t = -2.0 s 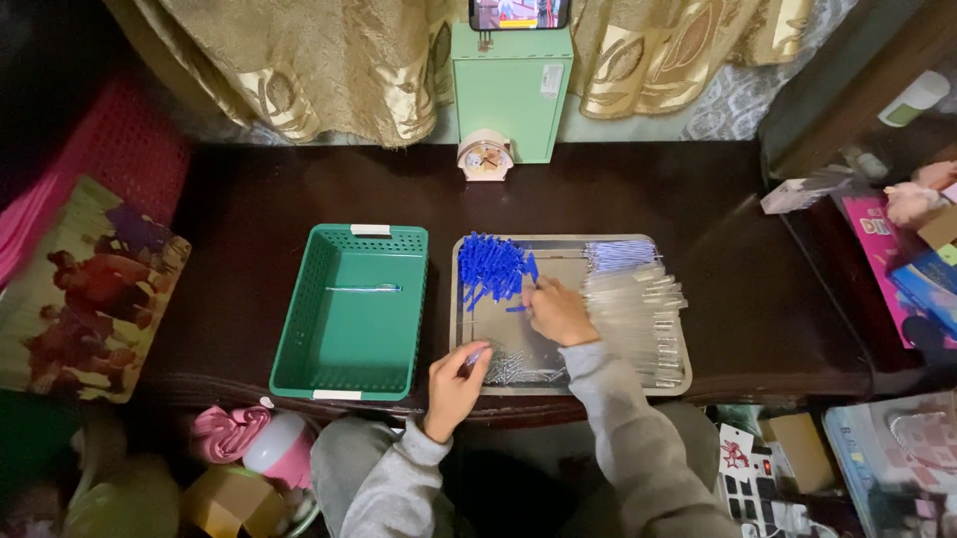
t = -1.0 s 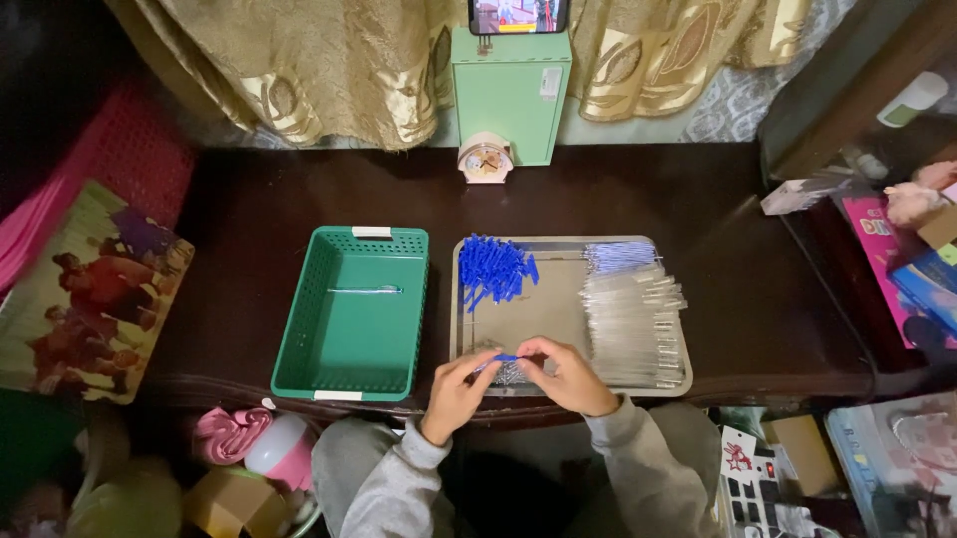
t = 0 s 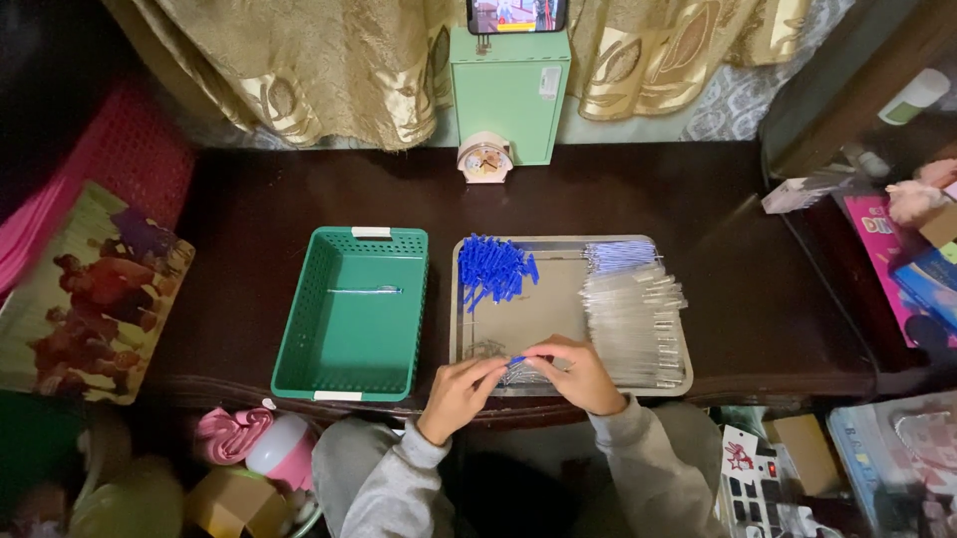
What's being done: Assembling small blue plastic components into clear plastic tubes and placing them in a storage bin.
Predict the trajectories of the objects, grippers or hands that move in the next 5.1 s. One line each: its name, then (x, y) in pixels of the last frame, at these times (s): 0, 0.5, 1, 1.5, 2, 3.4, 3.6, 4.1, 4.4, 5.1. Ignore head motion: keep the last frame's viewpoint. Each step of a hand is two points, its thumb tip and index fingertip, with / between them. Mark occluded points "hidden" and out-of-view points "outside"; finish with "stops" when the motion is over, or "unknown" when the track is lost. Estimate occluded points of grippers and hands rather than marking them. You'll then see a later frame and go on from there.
clear plastic pen tube: (480, 372) (489, 378) (492, 380) (487, 352) (358, 294) stops
blue plastic pen plunger: (516, 362) (506, 373) (507, 376) (512, 352) (382, 288) (385, 294) stops
left hand: (502, 370)/(509, 364) (507, 383)/(503, 358) (512, 384)/(506, 361) (468, 366)/(479, 346) (341, 304)/(350, 304) (357, 300)/(360, 295) (356, 296)/(360, 295) (352, 294)/(358, 295) (352, 295)/(356, 296) (339, 311)/(358, 264)
right hand: (528, 361)/(523, 355) (520, 373)/(517, 366) (517, 378)/(512, 362) (541, 371)/(546, 349) (566, 348)/(561, 354) (569, 350)/(570, 371) (570, 348)/(570, 370) stops

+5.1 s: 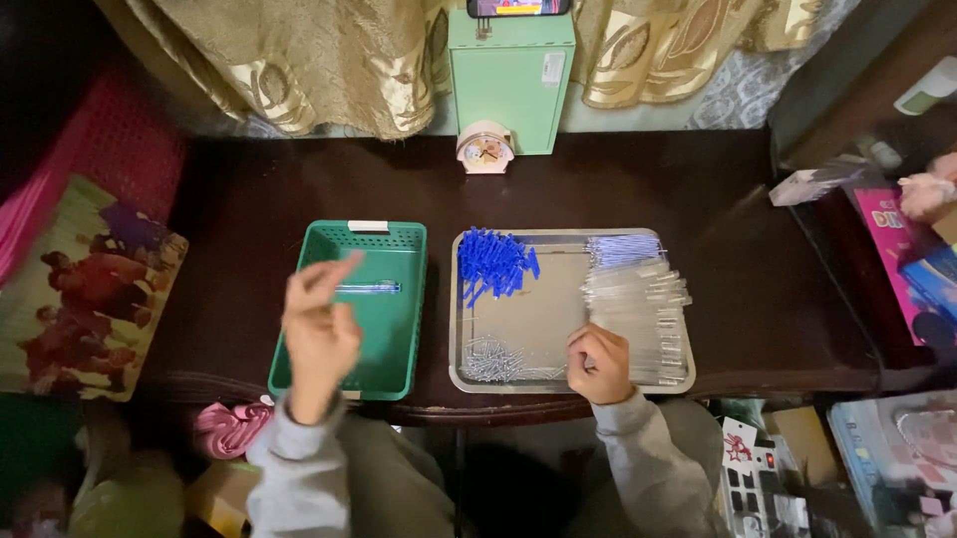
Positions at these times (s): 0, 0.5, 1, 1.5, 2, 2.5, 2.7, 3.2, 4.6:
left hand: (341, 307)/(360, 259) (508, 331)/(511, 343) (593, 306)/(593, 293) (601, 271)/(605, 266) (633, 294)/(627, 292) (634, 294)/(631, 292) (643, 299)/(642, 295) (655, 301)/(649, 300) (645, 294)/(643, 296)
right hand: (579, 337)/(574, 363) (596, 334)/(587, 360) (603, 343)/(593, 368) (601, 342)/(581, 351) (589, 350)/(576, 362) stops

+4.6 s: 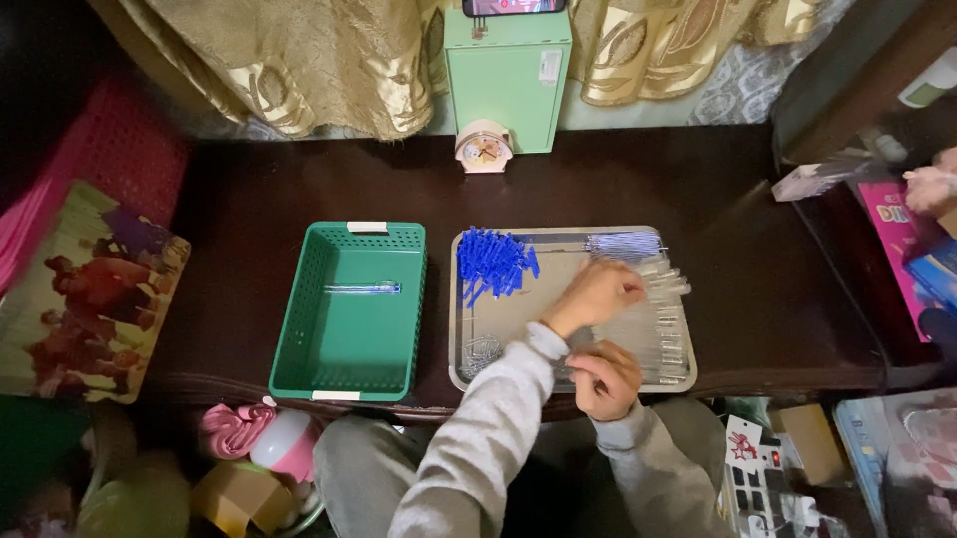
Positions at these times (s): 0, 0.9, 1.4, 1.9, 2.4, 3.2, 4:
clear plastic pen tube: (636, 284) (473, 361) (475, 360) (473, 358) (473, 357) (475, 363) (480, 366)
small metal spring: hidden (532, 369) (531, 366) (531, 361) (534, 364) (528, 357) (507, 358)
left hand: (641, 292)/(638, 294) (491, 362)/(498, 350) (488, 363)/(493, 354) (488, 361)/(492, 353) (486, 358)/(488, 350) (494, 365)/(497, 356) (500, 369)/(504, 351)
right hand: (585, 350)/(566, 361) (542, 374)/(541, 371) (543, 372)/(542, 371) (539, 372)/(539, 362) (533, 377)/(536, 358) (533, 359)/(531, 349) (519, 360)/(518, 351)

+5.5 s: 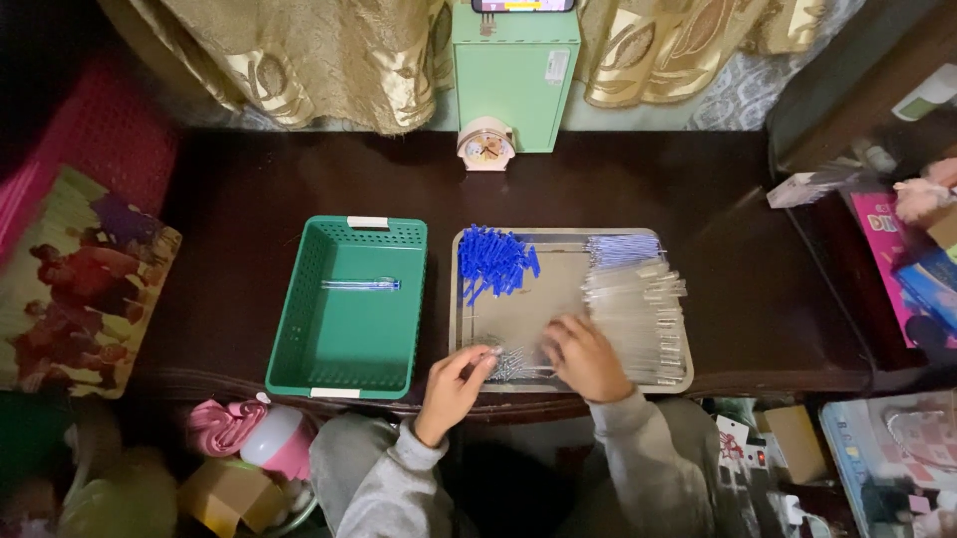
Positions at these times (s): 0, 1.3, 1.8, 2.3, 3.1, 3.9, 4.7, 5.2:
clear plastic pen tube: (478, 359) (478, 355) (487, 345) (478, 333) stops
left hand: (493, 361)/(493, 351) (496, 355)/(496, 348) (498, 353)/(509, 346) (490, 350)/(498, 327) (343, 502)/(348, 459) (364, 434)/(355, 382) (342, 414)/(339, 371) (303, 413)/(296, 369)
right hand: (550, 347)/(545, 336) (600, 248)/(600, 257) (591, 247)/(586, 240) (659, 366)/(623, 335) (645, 378)/(636, 326) (708, 370)/(701, 320) (715, 359)/(711, 308) (714, 346)/(707, 295)

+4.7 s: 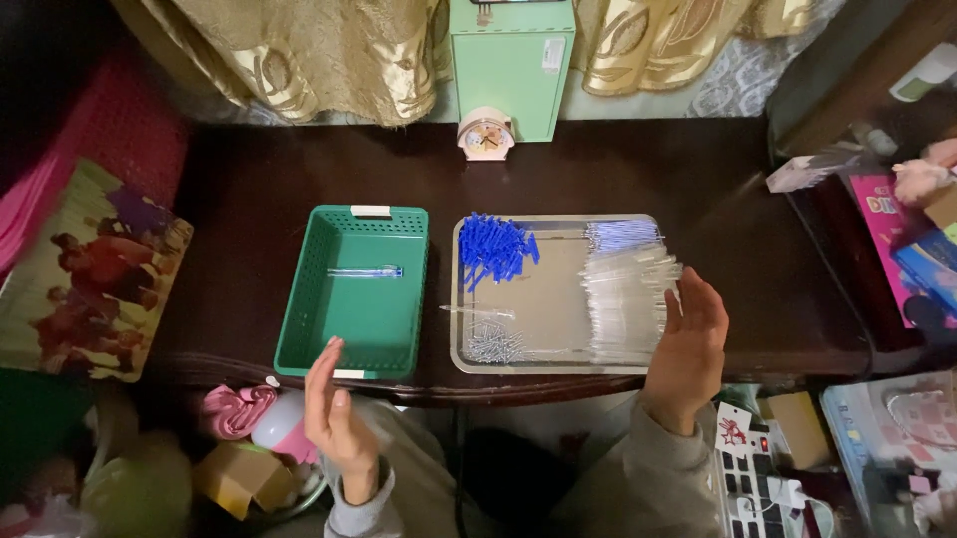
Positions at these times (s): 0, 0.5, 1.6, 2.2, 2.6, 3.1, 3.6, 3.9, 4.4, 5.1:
clear plastic pen tube: (477, 311) (477, 311) (481, 316) (500, 312) (477, 323) (464, 325) (457, 326) (456, 326) (467, 334) (472, 338)
thin pen ink refill: hidden hidden hidden hidden hidden hidden (616, 229) (599, 226) (538, 315) (526, 319)
left hand: (344, 393)/(340, 352) (305, 391)/(298, 349) (488, 316)/(491, 315) (503, 320)/(506, 315) (487, 325)/(488, 305) (482, 322)/(483, 307) (474, 318)/(477, 308) (475, 318)/(477, 308) (486, 330)/(493, 317) (495, 334)/(502, 324)
right hand: (708, 335)/(704, 285) (706, 321)/(699, 272) (678, 292)/(672, 280) (639, 223)/(634, 219) (626, 230)/(622, 225) (624, 226)/(623, 226) (624, 228)/(625, 220) (599, 230)/(600, 220) (541, 321)/(537, 318) (527, 327)/(524, 323)

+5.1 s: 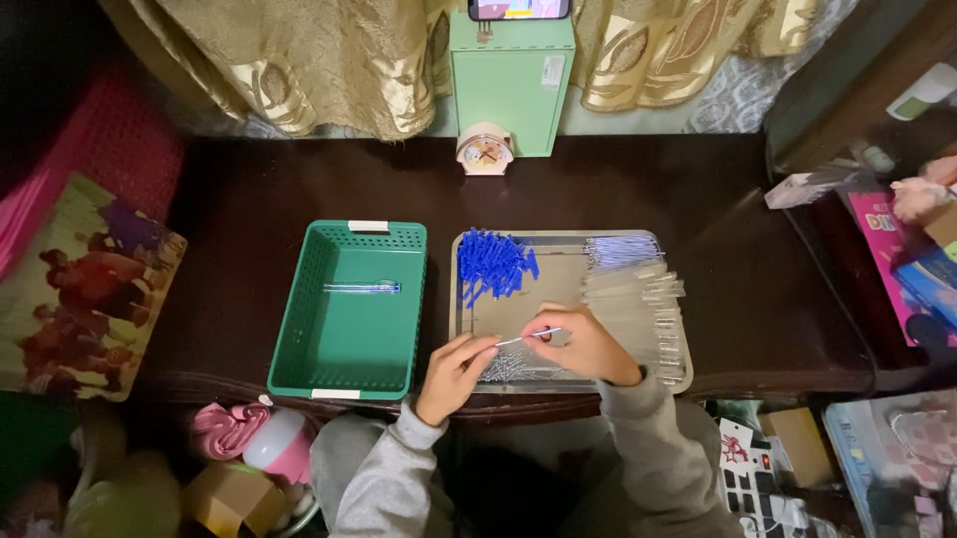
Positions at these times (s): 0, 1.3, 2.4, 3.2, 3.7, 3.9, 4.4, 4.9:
thin pen ink refill: (526, 336) (478, 351) (478, 354) (478, 353) (478, 351) (477, 352) (481, 350) (486, 351)
blue plastic pen plunger: hidden hidden hidden (506, 248) (516, 322) (526, 327) (499, 342) (525, 339)
right hand: (527, 344)/(525, 340) (536, 307)/(529, 297) (507, 262)/(509, 260) (506, 258)/(511, 255) (513, 308)/(511, 303) (517, 317)/(513, 313) (509, 346)/(503, 339) (516, 345)/(511, 340)

